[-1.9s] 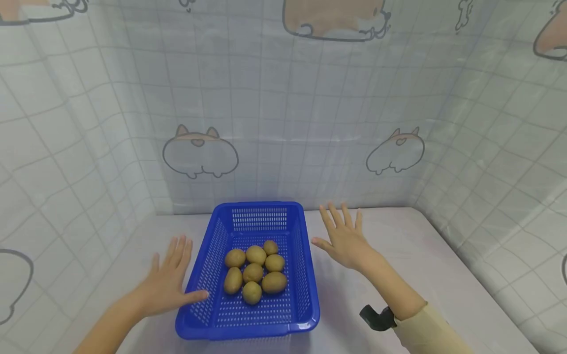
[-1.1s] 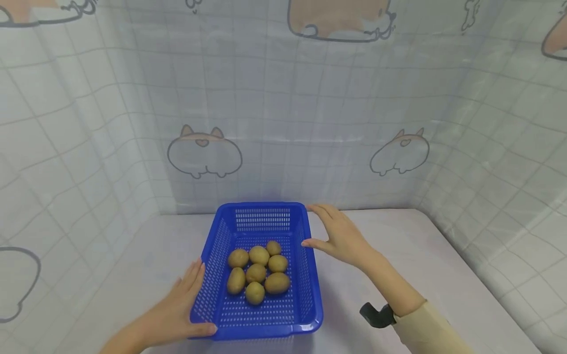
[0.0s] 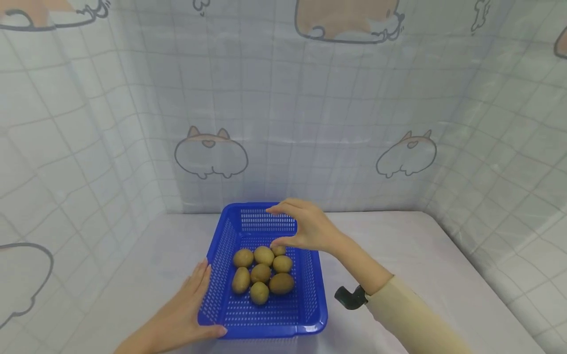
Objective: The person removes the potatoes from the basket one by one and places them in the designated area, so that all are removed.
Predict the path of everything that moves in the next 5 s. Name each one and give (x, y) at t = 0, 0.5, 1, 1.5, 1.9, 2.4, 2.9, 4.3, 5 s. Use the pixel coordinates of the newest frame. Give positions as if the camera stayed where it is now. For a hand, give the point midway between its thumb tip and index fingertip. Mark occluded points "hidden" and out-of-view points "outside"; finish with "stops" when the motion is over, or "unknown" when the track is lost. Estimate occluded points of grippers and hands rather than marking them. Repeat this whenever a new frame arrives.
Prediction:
round brown potato: (243, 259) (243, 259) (243, 259) (243, 259) (243, 259) (241, 259) (242, 260) (253, 216) (272, 211)
right hand: (262, 231) (232, 234) (221, 242) (225, 252) (228, 258) (228, 262) (231, 264) (238, 221) (258, 216)

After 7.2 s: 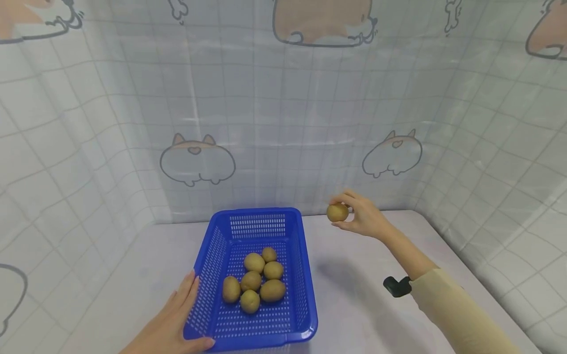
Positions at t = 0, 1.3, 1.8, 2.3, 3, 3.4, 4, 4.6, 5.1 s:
round brown potato: (337, 211) (334, 237) (330, 246) (324, 247) (326, 251) stops
right hand: (326, 216) (323, 242) (323, 252) (314, 251) (316, 251) (317, 250) (323, 227) (306, 222) (285, 222)

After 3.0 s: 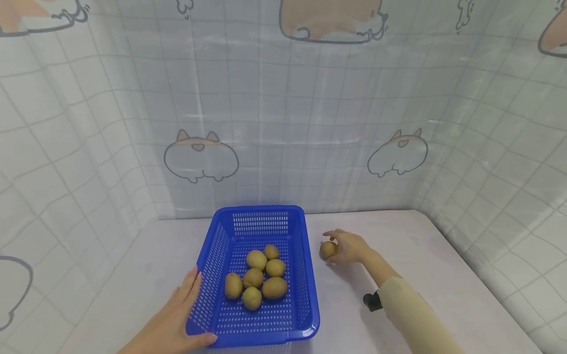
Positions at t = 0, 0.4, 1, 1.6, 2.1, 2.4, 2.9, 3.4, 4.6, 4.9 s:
right hand: (319, 250) (320, 249) (326, 227) (309, 221) (288, 222) (278, 221) (253, 225) (229, 232) (210, 262) (209, 273)

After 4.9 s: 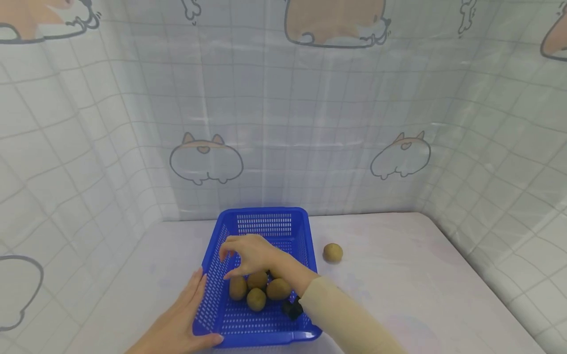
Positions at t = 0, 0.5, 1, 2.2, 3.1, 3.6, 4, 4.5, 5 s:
oblong yellowish potato: (237, 288) (237, 288) (236, 288) (223, 257) (242, 235) (268, 226) (284, 222) (304, 217) (321, 215)
right hand: (214, 273) (218, 286) (223, 293) (208, 262) (229, 240) (256, 230) (272, 226) (292, 221) (311, 219)

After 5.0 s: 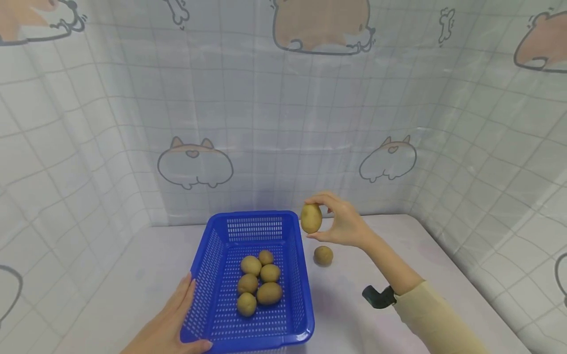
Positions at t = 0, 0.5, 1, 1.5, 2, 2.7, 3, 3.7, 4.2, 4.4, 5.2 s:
oblong yellowish potato: (311, 217) (329, 219) (344, 219) (351, 223) (349, 235) (342, 255) stops
right hand: (301, 221) (319, 222) (334, 223) (341, 227) (340, 240) (333, 258) (332, 258) (333, 255) (341, 244) (339, 237) (313, 223)

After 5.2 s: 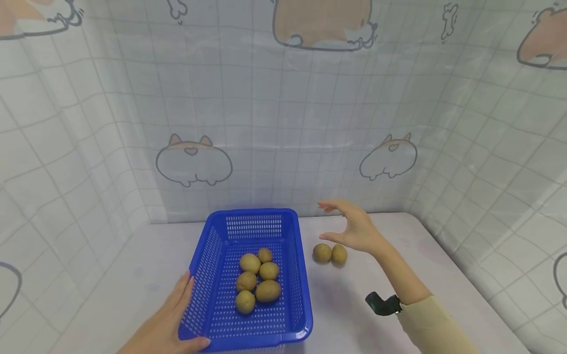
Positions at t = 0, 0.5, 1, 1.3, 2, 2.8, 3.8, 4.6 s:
right hand: (313, 222) (293, 221) (272, 226) (261, 229) (231, 238) (205, 258) (209, 291) (230, 310)

